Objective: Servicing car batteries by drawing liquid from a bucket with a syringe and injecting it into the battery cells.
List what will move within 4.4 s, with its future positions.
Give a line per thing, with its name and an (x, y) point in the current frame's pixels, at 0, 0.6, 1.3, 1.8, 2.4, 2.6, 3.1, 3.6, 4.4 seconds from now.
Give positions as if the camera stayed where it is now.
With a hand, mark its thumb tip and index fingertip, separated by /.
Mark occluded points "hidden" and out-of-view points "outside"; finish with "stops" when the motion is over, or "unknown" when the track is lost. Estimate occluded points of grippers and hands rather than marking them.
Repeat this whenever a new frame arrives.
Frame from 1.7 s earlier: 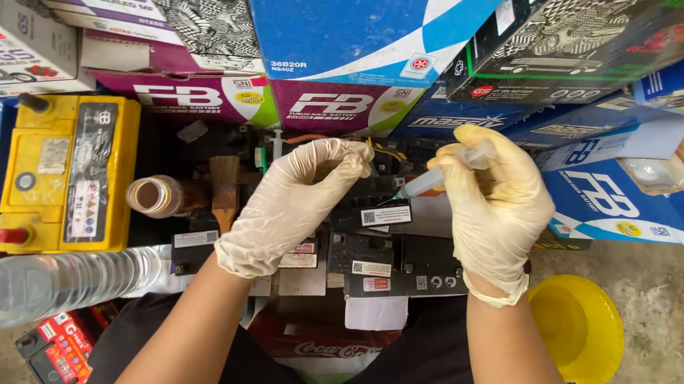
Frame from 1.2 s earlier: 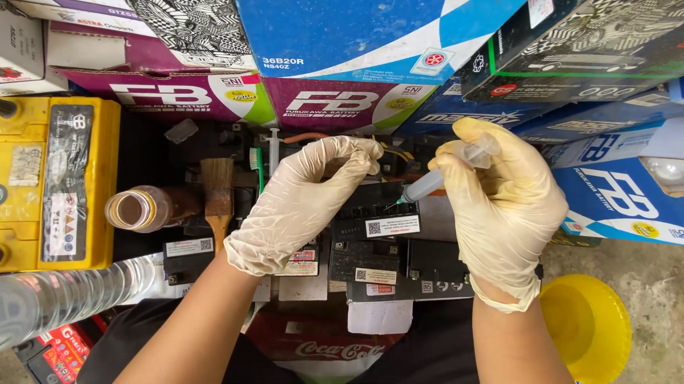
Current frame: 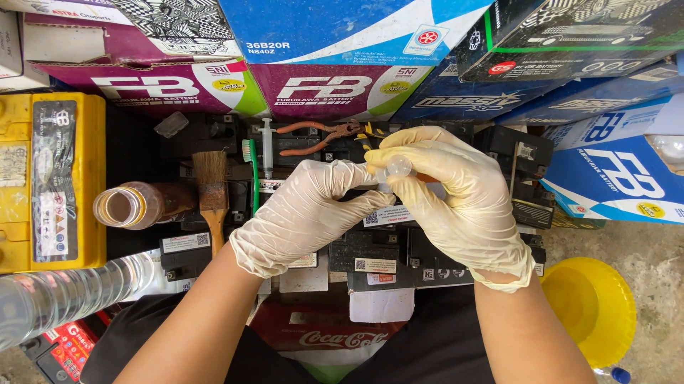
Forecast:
large clear syringe with green needle hub: (390, 176) (389, 175) (390, 164) (393, 165) (395, 158) (391, 162) (389, 173) (391, 181) (407, 174)
left hand: (392, 202)/(406, 174) (390, 196)/(401, 176) (389, 192)/(406, 164) (389, 190)/(409, 167) (395, 188)/(409, 175) (390, 189)/(405, 172) (380, 170)/(400, 166) (386, 174)/(416, 173) (399, 165)/(427, 139)
right hand: (390, 172)/(384, 158) (386, 166)/(377, 155) (397, 145)/(384, 133) (401, 141)/(394, 130) (410, 129)/(402, 119) (402, 131)/(393, 126) (395, 150)/(395, 139) (396, 161)/(388, 149) (409, 149)/(389, 140)

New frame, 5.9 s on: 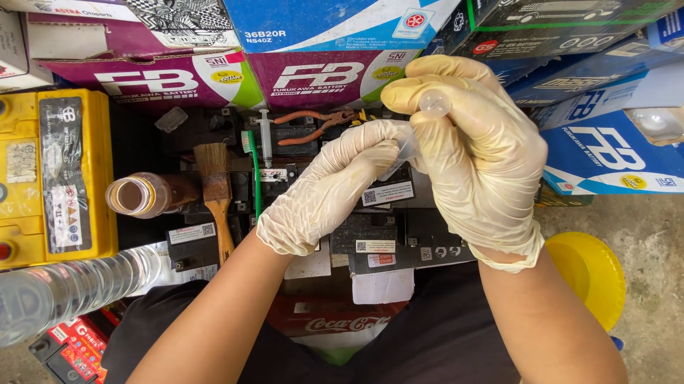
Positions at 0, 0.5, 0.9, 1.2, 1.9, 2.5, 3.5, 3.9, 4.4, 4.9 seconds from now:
large clear syringe with green needle hub: (407, 143) (384, 157) (359, 383) outside (165, 365) (157, 338) (140, 286) (144, 271) (199, 261) (306, 251)
left hand: (394, 150)/(422, 137) (381, 177)/(419, 171) (357, 365)/(391, 356) outside (130, 323)/(164, 281) (141, 285)/(172, 251) (121, 265)/(161, 236) (127, 265)/(176, 232) (176, 245)/(226, 223) (298, 233)/(327, 221)
right hand: (422, 110)/(399, 95) (468, 246)/(490, 160) outside/(339, 305) outside/(245, 356) outside/(153, 346) outside/(132, 329) (125, 374)/(133, 308) (149, 330)/(150, 298) outside unknown

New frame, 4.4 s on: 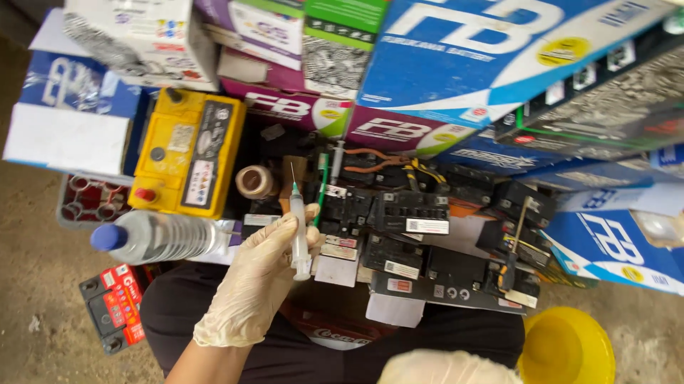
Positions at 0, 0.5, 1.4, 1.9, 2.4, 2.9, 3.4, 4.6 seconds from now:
large clear syringe with green needle hub: (299, 233) (367, 247) (429, 206) (467, 182) (459, 178) (444, 189) (441, 194) (442, 195)
left hand: (294, 217)/(319, 212) (367, 232)/(384, 231) (437, 217)/(445, 211) (461, 202)/(473, 188) (454, 198)/(465, 187) (441, 206)/(450, 189) (436, 209)/(444, 193) (436, 209)/(444, 192)

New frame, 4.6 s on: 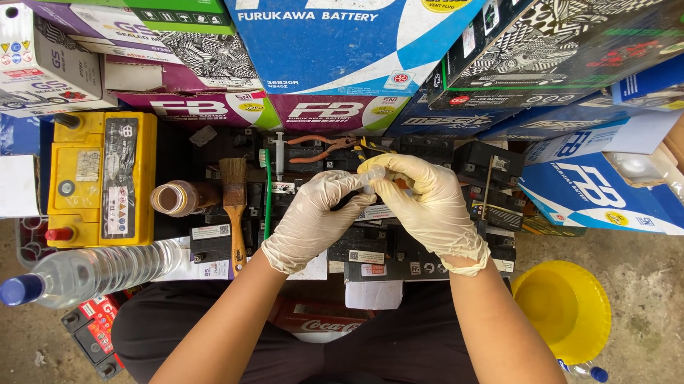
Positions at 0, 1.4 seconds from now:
large clear syringe with green needle hub: (371, 180) (375, 160)
left hand: (372, 195)/(377, 175) (378, 176)/(386, 156)
right hand: (367, 176)/(366, 169) (374, 143)/(375, 135)

